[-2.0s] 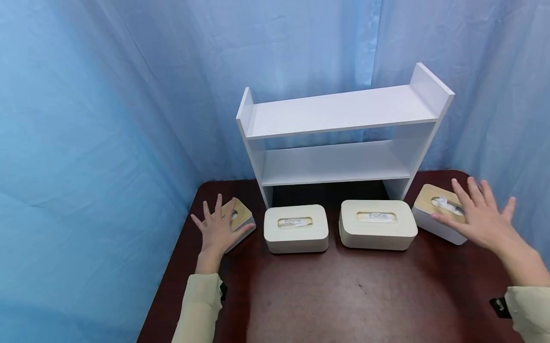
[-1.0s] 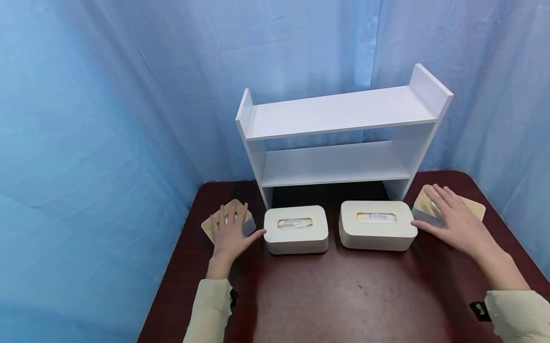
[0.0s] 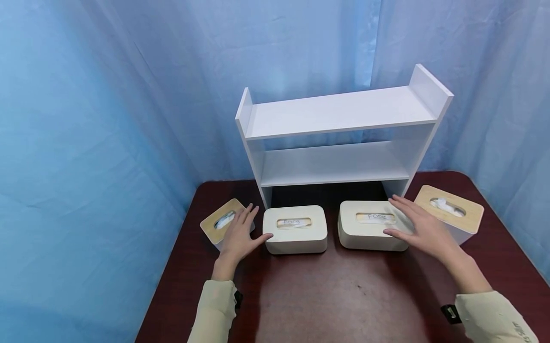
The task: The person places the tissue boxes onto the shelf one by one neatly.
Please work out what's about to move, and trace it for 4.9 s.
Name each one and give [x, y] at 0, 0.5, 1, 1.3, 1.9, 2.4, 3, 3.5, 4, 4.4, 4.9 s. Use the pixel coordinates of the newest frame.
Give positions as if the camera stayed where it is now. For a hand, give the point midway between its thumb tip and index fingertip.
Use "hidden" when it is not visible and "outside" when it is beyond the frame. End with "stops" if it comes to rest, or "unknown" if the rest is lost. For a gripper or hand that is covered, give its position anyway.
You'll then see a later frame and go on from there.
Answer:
cream tissue box: [295, 229] [295, 229] [295, 229] [295, 229] [295, 229] [294, 228] [294, 228] [293, 224] [295, 215] [297, 207] [299, 196]
left hand: [269, 219] [275, 223] [277, 225] [277, 225] [274, 227] [275, 228] [274, 227] [271, 224] [272, 215] [272, 208] [273, 198]
right hand: [389, 215] [366, 217] [346, 224] [333, 225] [323, 229] [326, 230] [326, 228] [326, 226] [330, 218] [334, 211] [336, 200]

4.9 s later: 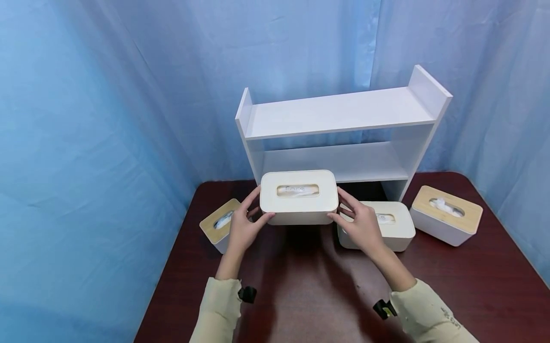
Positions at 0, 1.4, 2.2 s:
cream tissue box: [298, 196] [296, 168] [292, 164]
left hand: [272, 198] [271, 171] [267, 172]
right hand: [335, 200] [332, 167] [328, 166]

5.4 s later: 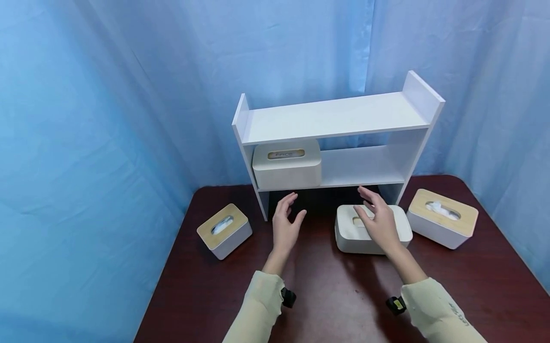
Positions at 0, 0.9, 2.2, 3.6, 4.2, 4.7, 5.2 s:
cream tissue box: [373, 229] [373, 229] [373, 229] [373, 229] [374, 224] [376, 220] [379, 210]
left hand: [306, 201] [330, 214] [345, 230] [349, 235] [346, 229] [346, 225] [347, 218]
right hand: [360, 196] [399, 205] [410, 226] [406, 232] [407, 229] [411, 225] [417, 217]

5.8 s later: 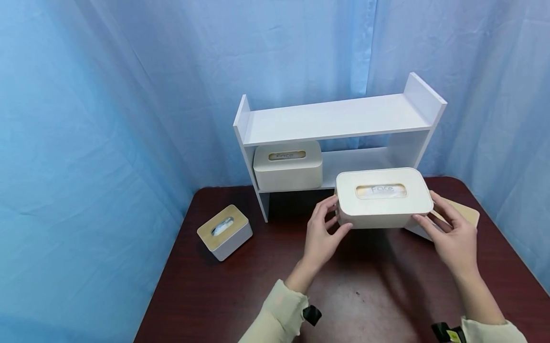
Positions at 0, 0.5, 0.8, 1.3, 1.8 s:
cream tissue box: [382, 197] [383, 184] [381, 177] [374, 162] [371, 158]
left hand: [349, 209] [350, 198] [350, 190] [346, 175] [347, 169]
right hand: [424, 205] [426, 191] [423, 182] [414, 165] [409, 160]

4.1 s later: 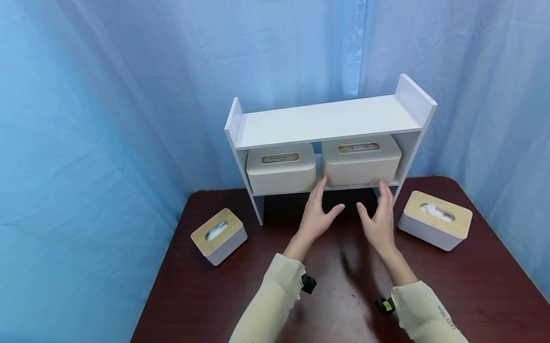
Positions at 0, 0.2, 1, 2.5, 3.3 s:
white tissue box with wooden lid: [219, 236] [219, 236] [219, 236] [219, 230] [240, 208]
left hand: [338, 189] [332, 195] [252, 223] [209, 240] [222, 222]
right hand: [372, 191] [358, 198] [297, 215] [249, 233] [278, 214]

